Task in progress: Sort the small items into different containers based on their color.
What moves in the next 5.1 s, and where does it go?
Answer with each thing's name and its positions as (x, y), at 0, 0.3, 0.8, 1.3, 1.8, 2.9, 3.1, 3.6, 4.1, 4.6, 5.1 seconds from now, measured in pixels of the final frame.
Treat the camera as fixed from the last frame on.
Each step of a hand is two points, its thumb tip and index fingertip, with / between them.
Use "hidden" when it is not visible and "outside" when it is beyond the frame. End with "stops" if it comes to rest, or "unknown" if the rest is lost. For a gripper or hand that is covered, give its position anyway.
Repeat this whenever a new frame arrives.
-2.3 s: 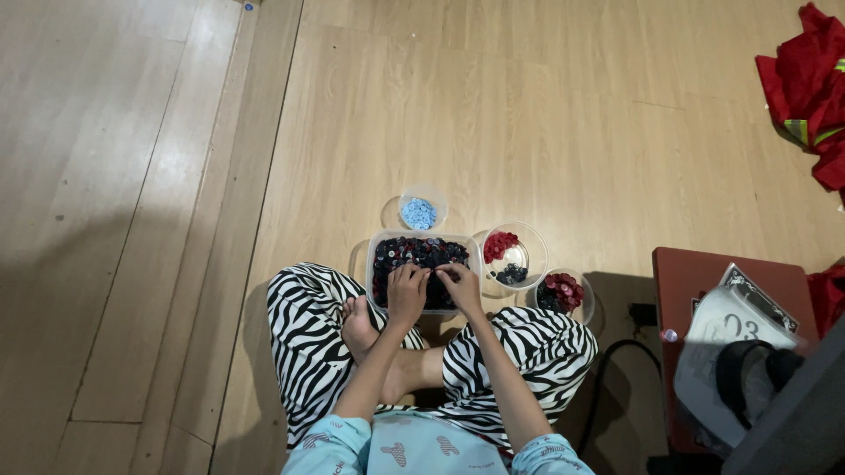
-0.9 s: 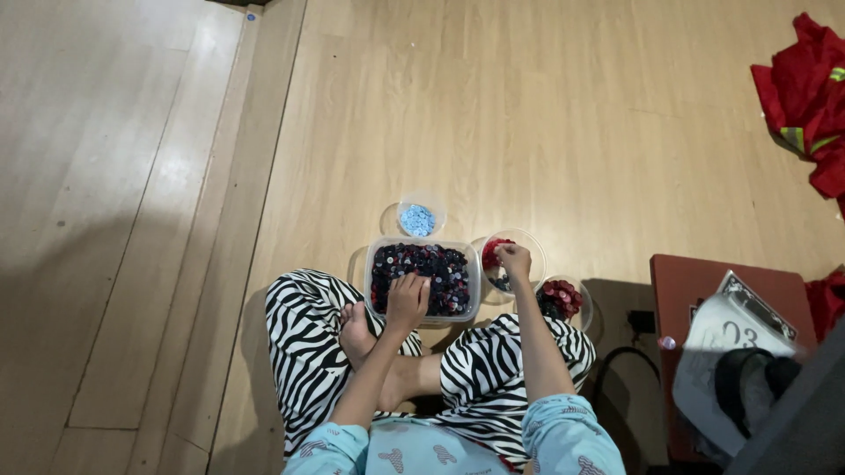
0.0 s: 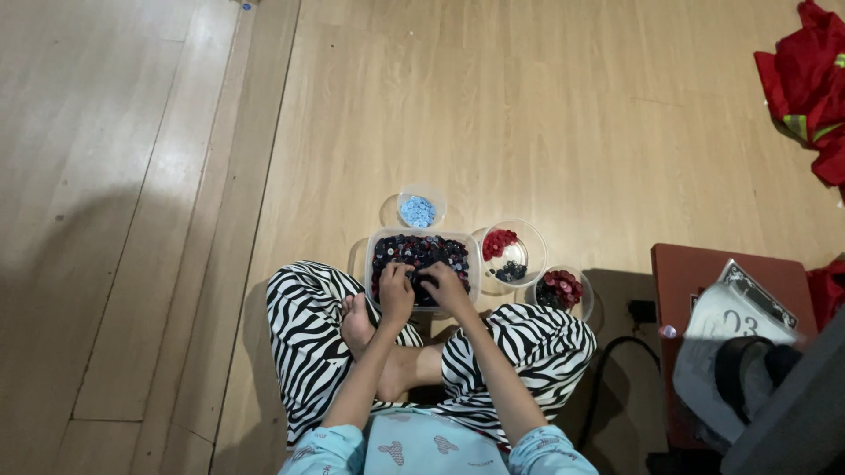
small red button: hidden hidden hidden hidden hidden (433, 277) (435, 277) (507, 248) hidden hidden hidden
left hand: (402, 278)/(413, 273) (408, 275)/(413, 278) (421, 279)/(419, 277) (432, 276)/(427, 279) (429, 274)/(428, 274) (433, 276)/(426, 280) (436, 277)/(430, 277) (422, 275)/(423, 273) (423, 279)/(419, 277) (422, 281)/(418, 279) (421, 274)/(419, 279)
right hand: (421, 283)/(416, 274) (431, 279)/(431, 277) (441, 275)/(438, 273) (438, 277)/(434, 273) (443, 276)/(438, 272) (435, 280)/(431, 277) (434, 280)/(433, 278) (507, 246)/(507, 244) (493, 244)/(493, 240) (442, 280)/(446, 278) (439, 277)/(435, 274)

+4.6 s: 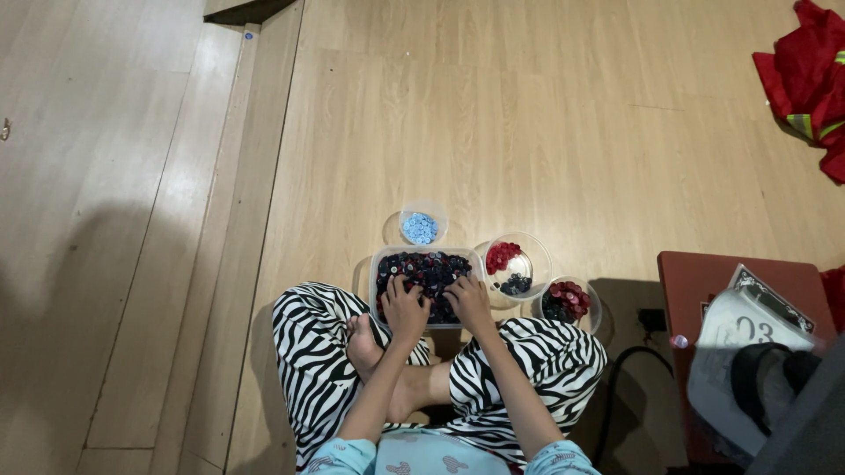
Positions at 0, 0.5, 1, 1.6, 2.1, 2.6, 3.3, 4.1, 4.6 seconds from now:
small red button: hidden hidden hidden hidden hidden hidden (435, 288) (509, 252) hidden
right hand: (444, 293)/(447, 291) (440, 291)/(436, 288) (444, 291)/(437, 289) (444, 287)/(437, 286) (442, 287)/(439, 286) (439, 288)/(436, 286) (436, 288)/(434, 284) (506, 257)/(512, 244) (433, 296)/(431, 291)

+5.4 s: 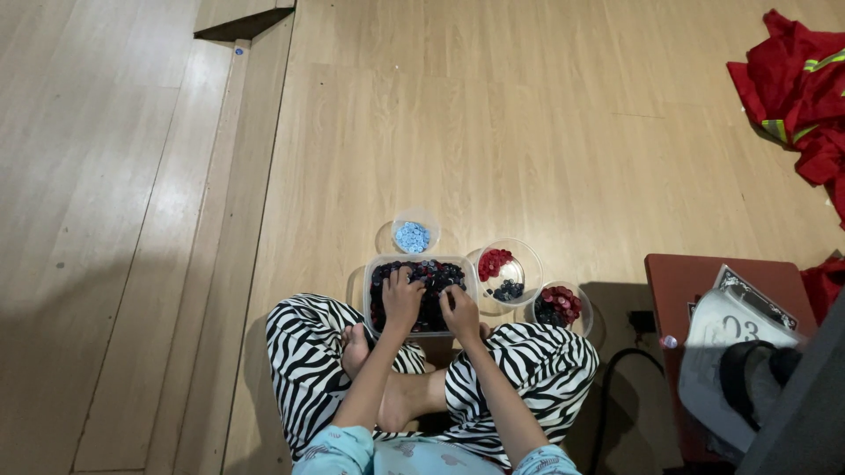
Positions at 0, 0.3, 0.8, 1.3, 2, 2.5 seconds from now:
small red button: hidden hidden (427, 299) (426, 299) (480, 261) hidden
left hand: (424, 288)/(420, 288) (426, 287)/(421, 290) (428, 301)/(427, 301) (421, 301)/(422, 300) (415, 293)/(413, 288) (398, 294)/(389, 277)
right hand: (442, 292)/(443, 293) (436, 293)/(437, 293) (433, 296)/(431, 292) (426, 304)/(421, 299) (475, 262)/(476, 263) (484, 257)/(485, 249)

